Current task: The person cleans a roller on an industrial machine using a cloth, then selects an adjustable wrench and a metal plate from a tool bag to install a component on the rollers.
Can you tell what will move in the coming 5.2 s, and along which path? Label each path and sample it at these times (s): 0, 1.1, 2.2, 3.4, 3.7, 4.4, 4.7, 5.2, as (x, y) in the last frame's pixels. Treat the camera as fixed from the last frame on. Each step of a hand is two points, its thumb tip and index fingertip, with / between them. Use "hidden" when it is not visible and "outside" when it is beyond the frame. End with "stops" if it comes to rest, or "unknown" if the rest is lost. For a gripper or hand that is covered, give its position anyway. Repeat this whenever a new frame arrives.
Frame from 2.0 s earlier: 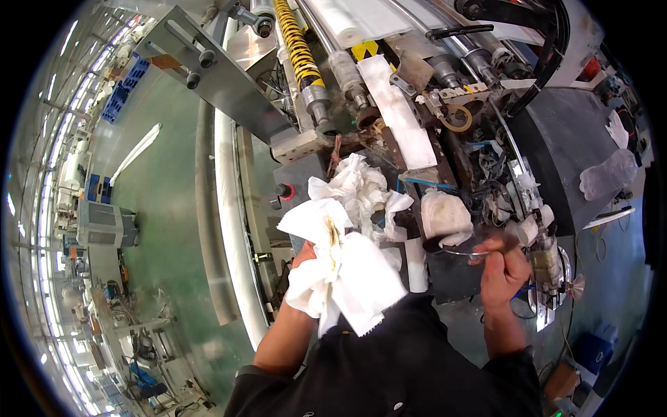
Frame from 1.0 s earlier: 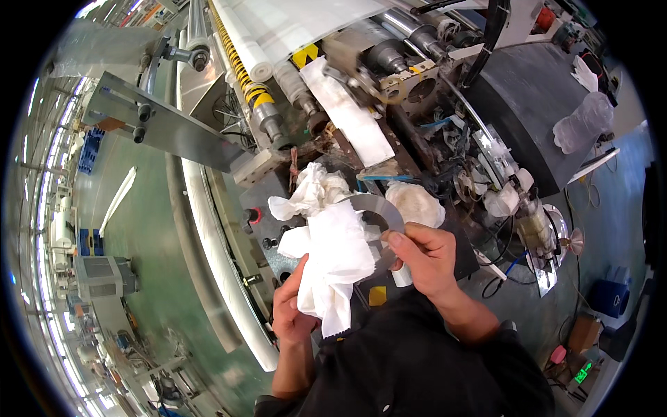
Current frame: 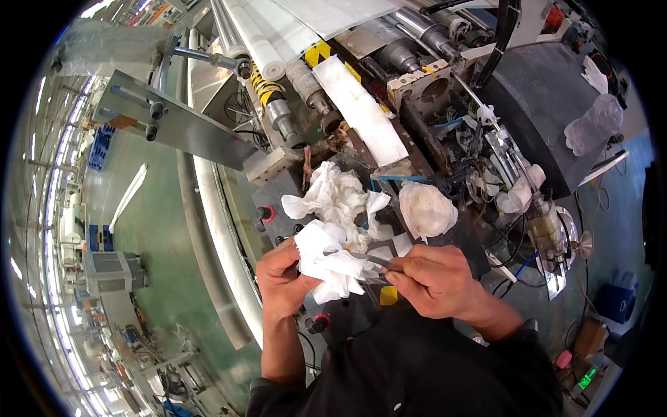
white wiping cloth: (331, 263) (348, 245) (356, 251) (364, 266) (362, 266) (376, 276) (381, 289) (386, 284)
circular metal blade: (365, 269) (375, 247) (377, 267) (390, 275) (388, 278) hidden hidden hidden
left hand: (326, 275)/(320, 245) (331, 252)/(325, 232) (345, 257)/(343, 239) (354, 276)/(357, 256) (352, 276)/(352, 259) (365, 285)/(367, 269) (369, 292)/(371, 275) (379, 293)/(379, 274)
right hand: (392, 275)/(394, 267) (392, 249)/(397, 250) (386, 243)/(390, 240) (398, 261)/(409, 268) (396, 266)/(404, 274) (540, 310)/(539, 294) (580, 403)/(592, 380) unknown

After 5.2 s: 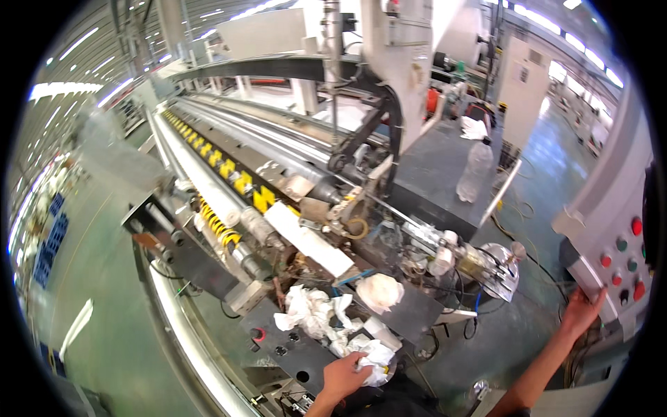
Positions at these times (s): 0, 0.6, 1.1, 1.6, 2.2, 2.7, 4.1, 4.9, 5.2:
white wiping cloth: (373, 360) (376, 353) (366, 357) (367, 359) (372, 358) (352, 339) (352, 347) stops
left hand: (371, 367)/(364, 356) (373, 366)/(367, 354) (365, 365)/(358, 353) (363, 365)/(359, 354) (370, 366)/(364, 354) (347, 347)/(341, 337) (320, 321)/(319, 315) (358, 358)/(354, 357) (359, 359)/(355, 358)
right hand: (603, 291)/(598, 279) (603, 292)/(598, 280) (603, 290)/(598, 280) (607, 288)/(602, 279) (613, 279)/(607, 271) (612, 279)/(607, 271) (607, 287)/(604, 276) (607, 285)/(601, 278) (606, 275)/(613, 272)

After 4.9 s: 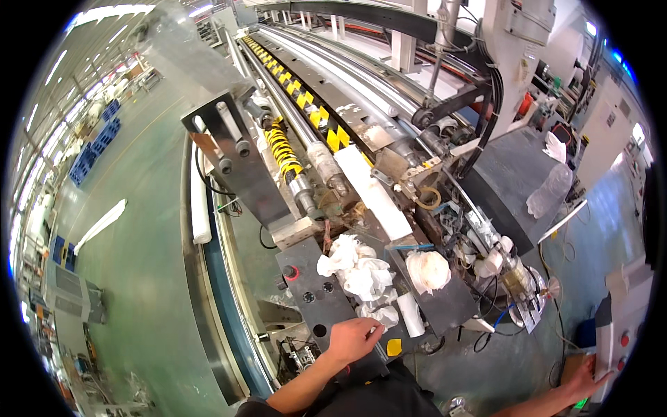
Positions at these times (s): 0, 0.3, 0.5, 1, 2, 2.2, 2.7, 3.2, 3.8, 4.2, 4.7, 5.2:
left hand: (381, 328)/(377, 326) (381, 329)/(377, 328) (379, 330)/(375, 329) (378, 329)/(374, 328) (378, 330)/(375, 328) (373, 328)/(371, 327) (381, 339)/(377, 335) (527, 404)/(525, 404) (565, 363)/(563, 361) (583, 315)/(581, 313) (598, 270)/(594, 269) (589, 196)/(587, 195)

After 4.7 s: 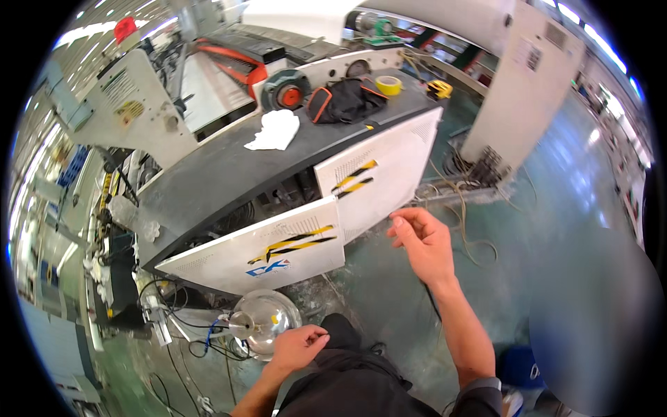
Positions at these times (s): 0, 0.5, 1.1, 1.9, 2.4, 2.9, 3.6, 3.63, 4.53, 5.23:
black tool bag with orange trim: (346, 102) (346, 102) (336, 98) (344, 102) (340, 98) (340, 75) (348, 100) (348, 99) (346, 108) (350, 107)
black-handled adjustable wrench: hidden hidden (339, 87) (340, 95) (348, 77) (354, 78) (339, 110) (344, 109) (357, 116) (350, 116)
left hand: (327, 339)/(324, 334) (330, 193)/(326, 191) (324, 125)/(319, 125) (357, 114)/(354, 106) (355, 112)/(350, 106) (365, 81)/(349, 75) (333, 113)/(324, 103) (336, 114)/(328, 103) (352, 122)/(344, 115) (352, 116)/(341, 117)
right hand: (399, 221)/(392, 217) (364, 122)/(365, 121) (356, 99)/(356, 93) (352, 95)/(346, 91) (368, 72)/(361, 68) (384, 72)/(377, 67) (376, 99)/(381, 105) (374, 97)/(380, 104) (340, 108)/(332, 104) (359, 97)/(356, 94)

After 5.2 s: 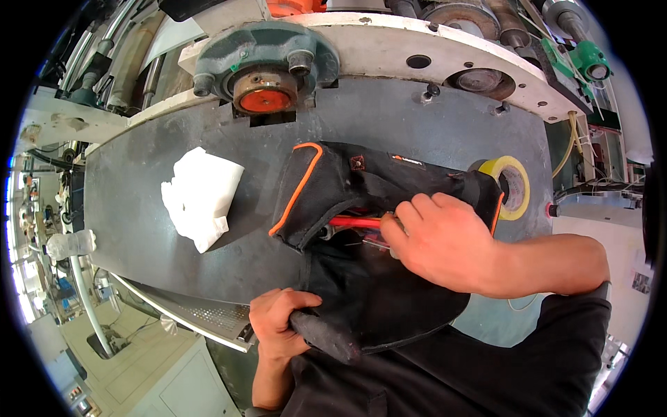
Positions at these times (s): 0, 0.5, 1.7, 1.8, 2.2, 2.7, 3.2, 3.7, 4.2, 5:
black-handled adjustable wrench: (318, 328) (244, 350) (253, 317) (245, 318) (267, 328) (270, 307) (273, 300) (280, 314) (296, 351) (276, 335)
multicoloured hex key set: (370, 229) (387, 259) (391, 257) (391, 257) (391, 257) (391, 257) (391, 257) (383, 240) (411, 257) (416, 182)
silver open-end spanner: hidden (350, 224) (339, 217) (347, 221) (464, 173) (410, 144) (426, 123) (395, 222) (433, 245) (462, 155)
left hand: (331, 315)/(310, 302) (318, 317)/(298, 299) (329, 309)/(310, 294) (329, 309)/(309, 293) (325, 310)/(315, 296) (334, 304)/(320, 291) (339, 301)/(320, 289) (333, 305)/(324, 292) (332, 312)/(332, 305) (336, 309)/(335, 298)
right hand: (413, 241)/(411, 227) (417, 259)/(418, 245) (373, 223)/(368, 209) (376, 220)/(369, 207) (441, 198)/(431, 194) (426, 153)/(421, 132) (433, 143)/(446, 126) (406, 231)/(391, 209) (452, 237)/(451, 225) (446, 194)/(454, 158)

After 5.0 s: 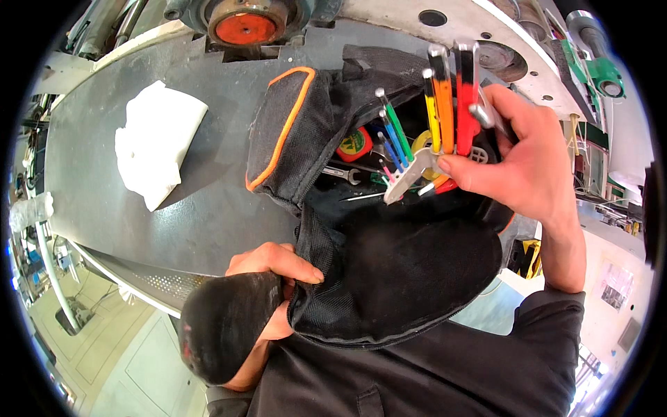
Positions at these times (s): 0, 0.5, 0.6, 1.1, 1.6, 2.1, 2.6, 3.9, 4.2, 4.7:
black tool bag with orange trim: (375, 198) (384, 213) (385, 214) (384, 203) (372, 195) (370, 192) (365, 192) (366, 180) (379, 189) (378, 192)
black-handled adjustable wrench: (235, 318) (217, 288) (216, 286) (228, 297) (261, 296) (272, 296) (302, 282) (268, 279) (299, 304) (270, 292)
multicoloured hex key set: (429, 136) (391, 161) (392, 159) (381, 205) (376, 186) stops
silver open-end spanner: (490, 115) (421, 103) (423, 101) (404, 187) (459, 117) (426, 173) (467, 115) (435, 128) (433, 212) (437, 190)
small yellow tape roll: (427, 151) (427, 151) (427, 151) (427, 151) (427, 151) (421, 154) (458, 133) (417, 134) hidden hidden
left hand: (308, 286)/(308, 274) (316, 280)/(302, 270) (314, 277)/(301, 269) (317, 288)/(303, 273) (313, 285)/(315, 271) (311, 282)/(319, 273) (331, 278)/(326, 267) (324, 281)/(321, 268) (339, 294)/(330, 269) (319, 280)/(325, 271)
right hand: (458, 158)/(472, 120) (423, 163)/(440, 140) (420, 161)/(437, 139) (414, 214)/(434, 182) (471, 140)/(477, 121) (447, 176)/(448, 166) (474, 140)/(480, 130) (456, 132)/(465, 123) (452, 217)/(459, 208) (466, 193)/(461, 175)

